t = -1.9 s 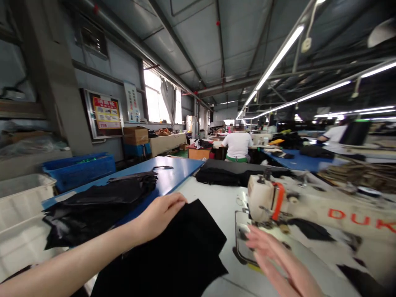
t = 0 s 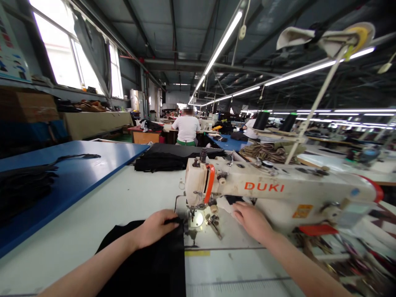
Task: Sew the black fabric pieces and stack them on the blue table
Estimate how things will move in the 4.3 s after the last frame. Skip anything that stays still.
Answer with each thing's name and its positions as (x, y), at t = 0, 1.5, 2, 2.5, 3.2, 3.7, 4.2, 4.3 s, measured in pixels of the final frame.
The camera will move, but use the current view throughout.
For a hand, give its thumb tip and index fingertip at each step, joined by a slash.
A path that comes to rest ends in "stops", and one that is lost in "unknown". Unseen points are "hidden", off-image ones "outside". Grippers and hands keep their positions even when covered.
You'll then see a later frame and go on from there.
large black fabric panel: (148, 260) (150, 264) (149, 266) (142, 272) (141, 270) (135, 270) stops
small white label: hidden hidden (246, 202) (198, 245) (186, 241) (181, 237) stops
left hand: (179, 224)/(177, 230) (179, 223)/(177, 228) (178, 224)/(178, 228) (176, 224)/(177, 225) (173, 227)/(175, 228) (168, 221)/(168, 223) stops
right hand: (238, 211)/(234, 210) (239, 204)/(246, 213) (247, 204)/(248, 207) (204, 248)/(195, 251) (209, 242)/(191, 237) (205, 249)/(189, 254) (195, 258)/(182, 245) (201, 249)/(185, 244)

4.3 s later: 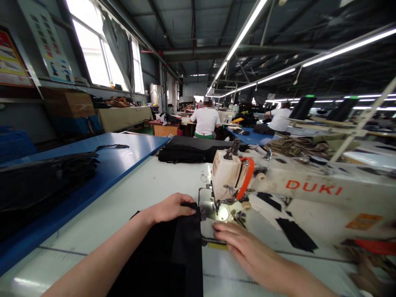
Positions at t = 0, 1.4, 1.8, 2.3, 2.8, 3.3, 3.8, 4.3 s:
large black fabric panel: (167, 254) (181, 246) (181, 247) (181, 248) (176, 251) (177, 250) (183, 239) (183, 237)
small white label: (208, 229) (219, 225) (219, 225) (218, 226) hidden hidden hidden hidden
left hand: (197, 213)/(195, 215) (212, 219)/(211, 220) (212, 219)/(211, 219) (213, 219)/(213, 218) (210, 217)/(210, 209) (210, 236)/(217, 223) (212, 225)/(219, 214) (213, 224)/(220, 213)
right hand: (231, 244)/(213, 236) (230, 240)/(218, 240) (230, 240)/(217, 240) (229, 237)/(219, 238) (226, 233)/(218, 232) (227, 232)/(218, 233) (227, 221)/(219, 221) (227, 222)/(220, 220)

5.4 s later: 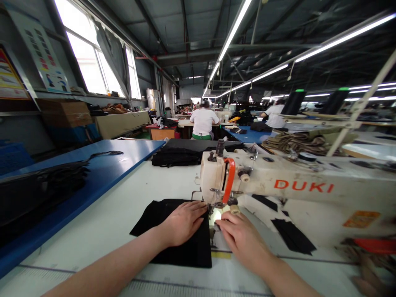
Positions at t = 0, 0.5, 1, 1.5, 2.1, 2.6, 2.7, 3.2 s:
large black fabric panel: (174, 233) (150, 266) (138, 274) (157, 250) (157, 247) (153, 244) (154, 238) (155, 230)
left hand: (203, 220)/(210, 211) (181, 246)/(194, 227) (142, 230)/(136, 229) (136, 266)/(148, 279) (103, 239)/(112, 218) (162, 254)/(175, 233) (177, 246)/(186, 229) (181, 241)/(191, 224)
right hand: (223, 226)/(215, 227) (223, 229)/(216, 230) (223, 232)/(218, 229) (164, 262)/(158, 296) (177, 268)/(192, 277) (187, 253)/(190, 248) (194, 255)/(195, 247) (196, 253)/(197, 244)

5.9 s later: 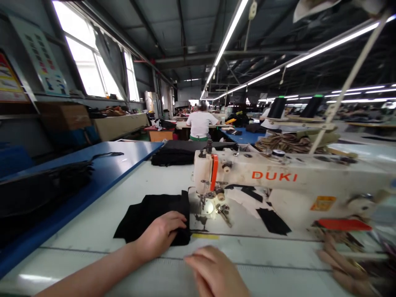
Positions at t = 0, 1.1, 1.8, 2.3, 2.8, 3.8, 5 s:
large black fabric panel: (155, 218) (158, 218) (154, 211) (153, 211) (156, 212) (154, 212) (177, 205)
small black fabric patch: hidden hidden hidden hidden (232, 221) (205, 237) (205, 235)
left hand: (171, 231)/(187, 230) (175, 247)/(185, 225) (172, 231)/(182, 220) (172, 232)/(182, 219) (171, 232)/(181, 222) (169, 234)/(179, 227) (196, 222)/(206, 217)
right hand: (193, 279)/(180, 273) (195, 219)/(196, 212) (251, 196)/(252, 196) unknown

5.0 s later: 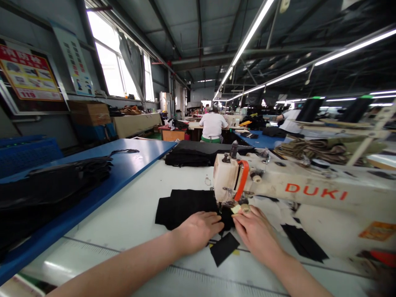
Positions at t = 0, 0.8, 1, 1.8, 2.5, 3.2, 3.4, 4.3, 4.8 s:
small black fabric patch: (224, 248) (224, 248) (224, 248) (224, 248) (222, 250) (221, 221) (222, 221) (221, 224) (225, 226)
left hand: (214, 232)/(225, 227) (217, 227)/(226, 227) (217, 227)/(226, 227) (220, 233)/(227, 230) (217, 225)/(224, 227) (212, 211)/(216, 210) (211, 210)/(216, 208) (214, 219)/(222, 219) (215, 228)/(226, 225)
right hand: (236, 219)/(233, 221) (240, 213)/(238, 216) (237, 208)/(235, 208) (243, 206)/(240, 209) (233, 256)/(221, 247) (230, 238)/(221, 230) (230, 236)/(222, 227) (231, 236)/(222, 228) (233, 238)/(225, 237)

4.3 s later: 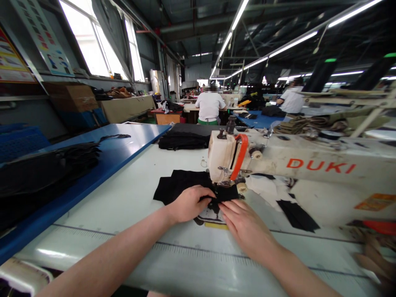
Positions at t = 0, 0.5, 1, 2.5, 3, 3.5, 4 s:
left hand: (209, 199)/(218, 199) (210, 208)/(222, 205) (211, 205)/(221, 205) (215, 210)/(216, 211) (214, 209)/(215, 211) stops
right hand: (226, 215)/(217, 208) (229, 216)/(221, 216) (230, 216)/(220, 215) (230, 214)/(224, 212) (230, 214)/(219, 209) (230, 212)/(220, 210) (230, 210)/(219, 206)

